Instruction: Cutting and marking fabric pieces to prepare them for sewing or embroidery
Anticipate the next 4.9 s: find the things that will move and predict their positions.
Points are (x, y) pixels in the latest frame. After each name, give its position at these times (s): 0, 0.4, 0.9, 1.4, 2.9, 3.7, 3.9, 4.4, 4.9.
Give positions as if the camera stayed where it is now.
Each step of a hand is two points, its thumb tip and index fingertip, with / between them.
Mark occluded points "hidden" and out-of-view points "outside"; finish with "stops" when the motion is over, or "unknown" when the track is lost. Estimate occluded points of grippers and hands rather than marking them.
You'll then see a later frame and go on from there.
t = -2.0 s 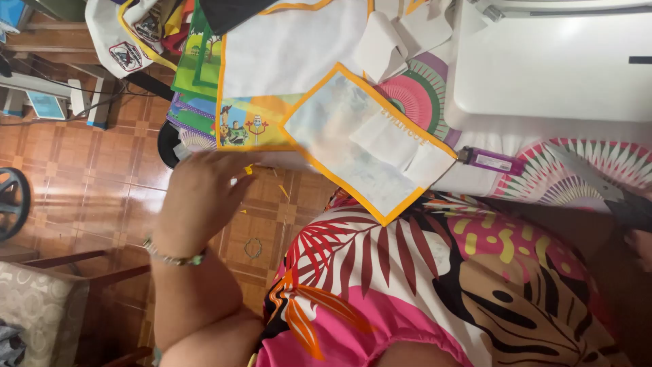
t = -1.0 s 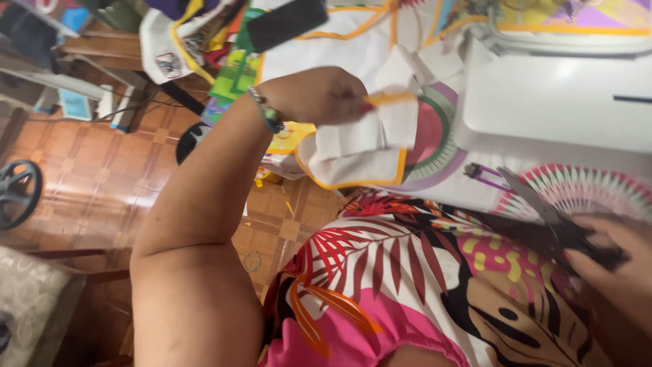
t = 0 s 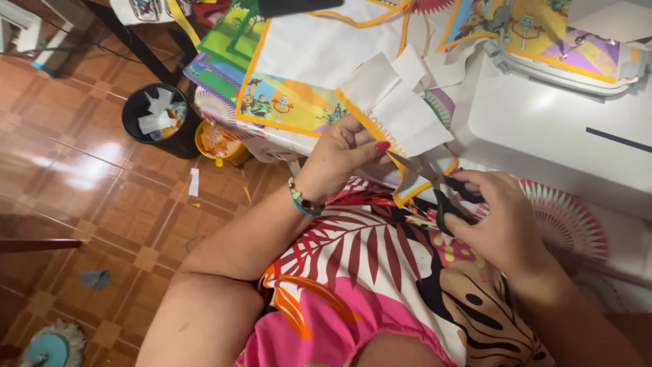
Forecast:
small orange-trimmed printed cloth: (399, 148) (401, 153) (402, 151) (407, 151) (415, 164) (406, 169) (393, 176) (375, 180) (375, 183)
black-handled scissors: (433, 181) (429, 182) (431, 182) (432, 181) (434, 184) (452, 176) (468, 177) (464, 162) (465, 164)
white stabilizer backing sheet: (397, 105) (403, 114) (401, 111) (406, 115) (435, 147) (455, 140) (436, 141) (423, 139) (423, 143)
left hand: (386, 146)/(389, 128) (394, 147)/(400, 129) (389, 142)/(396, 128) (398, 150)/(406, 134) (404, 157)/(423, 158) (407, 128)/(423, 105) (406, 124)/(420, 104) (393, 121)/(405, 123) (398, 126)/(412, 131)
right hand: (451, 216)/(455, 176) (436, 212)/(446, 173) (437, 216)/(447, 177) (437, 214)/(449, 178) (439, 205)/(464, 184) (459, 193)/(480, 171) (460, 184)/(476, 153) (472, 170)/(479, 149) (470, 173)/(480, 153)

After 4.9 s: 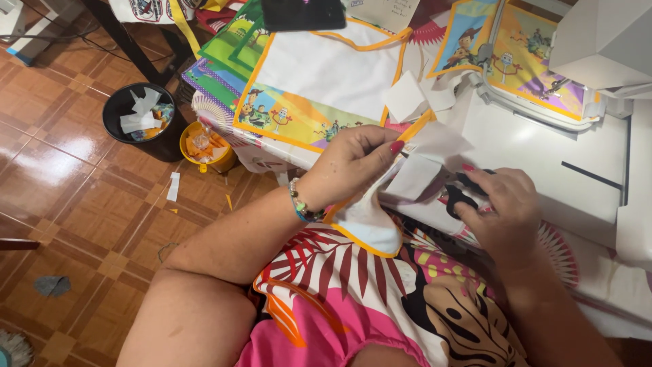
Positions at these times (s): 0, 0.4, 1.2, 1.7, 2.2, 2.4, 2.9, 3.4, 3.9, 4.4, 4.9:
small orange-trimmed printed cloth: (373, 199) (370, 200) (371, 201) (372, 203) (365, 191) (360, 185) (345, 180) (374, 149) (357, 170) (354, 157) (347, 139)
black-handled scissors: (455, 186) (457, 188) (447, 191) (440, 189) (436, 192) (411, 100) (377, 95) (380, 98) stops
purple lighter: hidden hidden hidden hidden hidden (460, 207) (460, 207) (460, 207) (460, 207) (460, 207) (395, 131)
white stabilizer backing sheet: (424, 163) (422, 165) (423, 173) (424, 172) (417, 170) (400, 63) hidden hidden hidden hidden hidden
left hand: (400, 145)/(412, 151) (400, 147)/(408, 161) (401, 155)/(415, 158) (399, 158)/(413, 168) (381, 148)/(391, 144) (366, 140)/(376, 139) (344, 130)/(345, 140) (354, 172)/(363, 165) (330, 173)/(335, 160) (323, 158)/(320, 159) (333, 129)/(346, 100)
right hand: (461, 194)/(471, 176) (469, 193)/(477, 179) (455, 203)/(457, 176) (444, 202)/(448, 175) (429, 189)/(428, 158) (410, 118)/(418, 91) (370, 84)/(374, 102) (358, 78)/(357, 51) (446, 209)/(439, 196) (446, 217)/(429, 193) (347, 111)/(342, 121)

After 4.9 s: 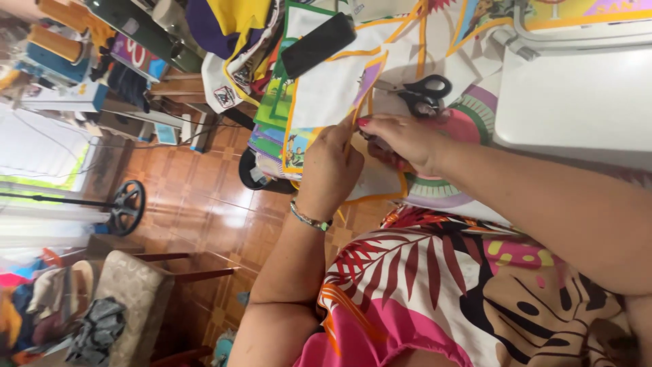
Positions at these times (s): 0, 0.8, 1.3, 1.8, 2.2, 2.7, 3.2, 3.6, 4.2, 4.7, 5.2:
small orange-trimmed printed cloth: (367, 153) (370, 158) (372, 160) (377, 160) (379, 158) (379, 155) (382, 151) (382, 152) (373, 169) (357, 179) (359, 177)
purple lighter: (375, 146) (378, 141) (381, 140) (380, 141) (386, 130) (389, 120) (399, 106) (403, 96) (419, 90) (400, 103) (396, 105)
left hand: (349, 149)/(353, 117) (344, 147)/(348, 107) (344, 148)/(347, 108) (347, 149)/(354, 110) (347, 151)/(354, 112) (345, 153)/(355, 116) (345, 157)/(354, 120) (345, 158)/(351, 121) (345, 160)/(353, 160) (331, 159)/(336, 174) (332, 149)/(338, 161)
right hand: (360, 125)/(361, 136) (362, 131)/(356, 147) (366, 122)/(365, 149) (361, 132)/(360, 143) (367, 122)/(367, 138) (373, 111)/(371, 133) (385, 97)/(383, 120) (395, 89)/(388, 106) (375, 102)/(379, 90) (371, 109)/(383, 114) (367, 115)/(381, 116)

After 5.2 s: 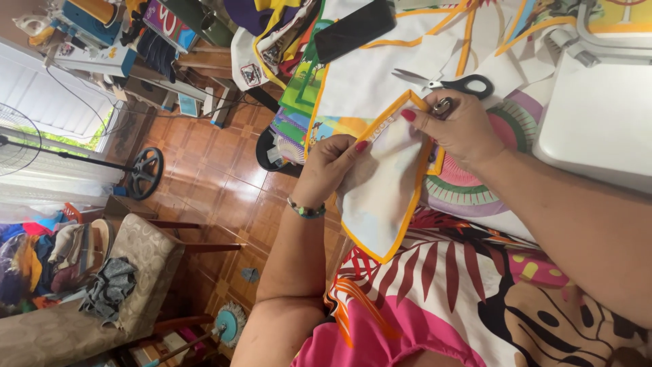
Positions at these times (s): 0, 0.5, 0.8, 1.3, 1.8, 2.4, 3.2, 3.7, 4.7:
small orange-trimmed printed cloth: (385, 175) (390, 174) (391, 172) (392, 174) (401, 175) (399, 177) (402, 176) (402, 176) (389, 152)
purple lighter: (441, 107) (441, 113) (440, 102) (420, 122) (403, 140) (406, 143) (405, 135) (408, 127) (423, 61)
left hand: (362, 143)/(365, 156) (370, 141)/(369, 150) (371, 140)/(371, 144) (371, 137)/(373, 121) (381, 145)/(384, 125) (377, 144)/(379, 126) (380, 147)/(384, 129) (379, 146)/(382, 128) (346, 133)/(343, 137)
right hand: (403, 112)/(416, 115) (395, 120)/(407, 109) (410, 105)/(425, 101) (400, 124)/(403, 146) (408, 121)/(403, 132) (410, 123)/(405, 138) (411, 122)/(402, 134) (419, 110)/(413, 123) (417, 100)/(431, 96)

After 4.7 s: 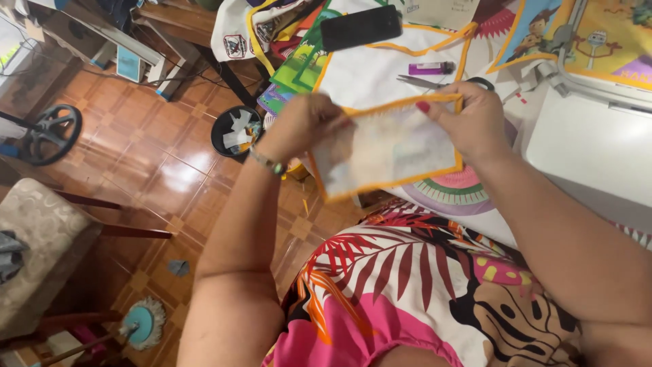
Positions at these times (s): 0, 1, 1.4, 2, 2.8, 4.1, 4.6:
small orange-trimmed printed cloth: (387, 146) (399, 134) (406, 137) (400, 137) (373, 113) (377, 116) (338, 100)
left hand: (351, 119)/(344, 123) (401, 220)/(411, 177) (337, 126)/(332, 117) (349, 121)/(360, 86) (390, 178)/(398, 133) (361, 120)/(361, 111) (360, 55)/(359, 8)
right hand: (422, 102)/(435, 100) (419, 238)/(422, 175) (457, 174)/(446, 142) (446, 142)/(436, 116) (420, 169)/(404, 155) (411, 170)/(413, 156) (425, 145)/(423, 131)

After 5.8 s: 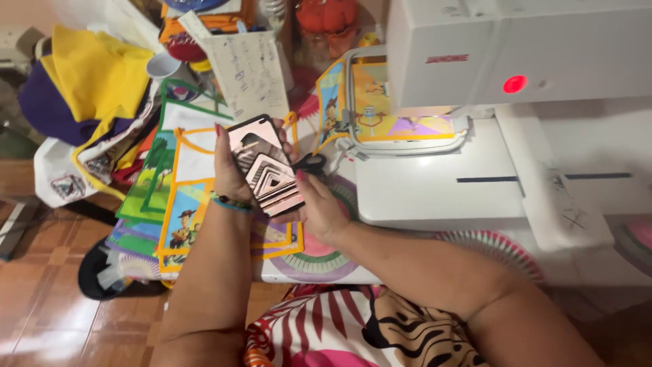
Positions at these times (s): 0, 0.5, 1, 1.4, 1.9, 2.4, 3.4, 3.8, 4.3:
black smartphone: (265, 166) (252, 176) (261, 186) (255, 180) (258, 180) (255, 182) (251, 183) (255, 183) (279, 164)
left hand: (216, 121)/(283, 118) (209, 131)/(278, 132) (236, 153)/(293, 146) (218, 140)/(288, 138) (222, 137)/(288, 135) (215, 137)/(283, 138) (211, 137)/(281, 139) (218, 138)/(286, 138) (281, 149)/(274, 128)
right hand: (300, 171)/(290, 177) (274, 222)/(275, 190) (273, 189)/(273, 180) (278, 205)/(279, 194) (279, 219)/(280, 195) (277, 227)/(276, 192) (275, 227)/(268, 193) (274, 206)/(268, 190) (288, 175)/(291, 173)

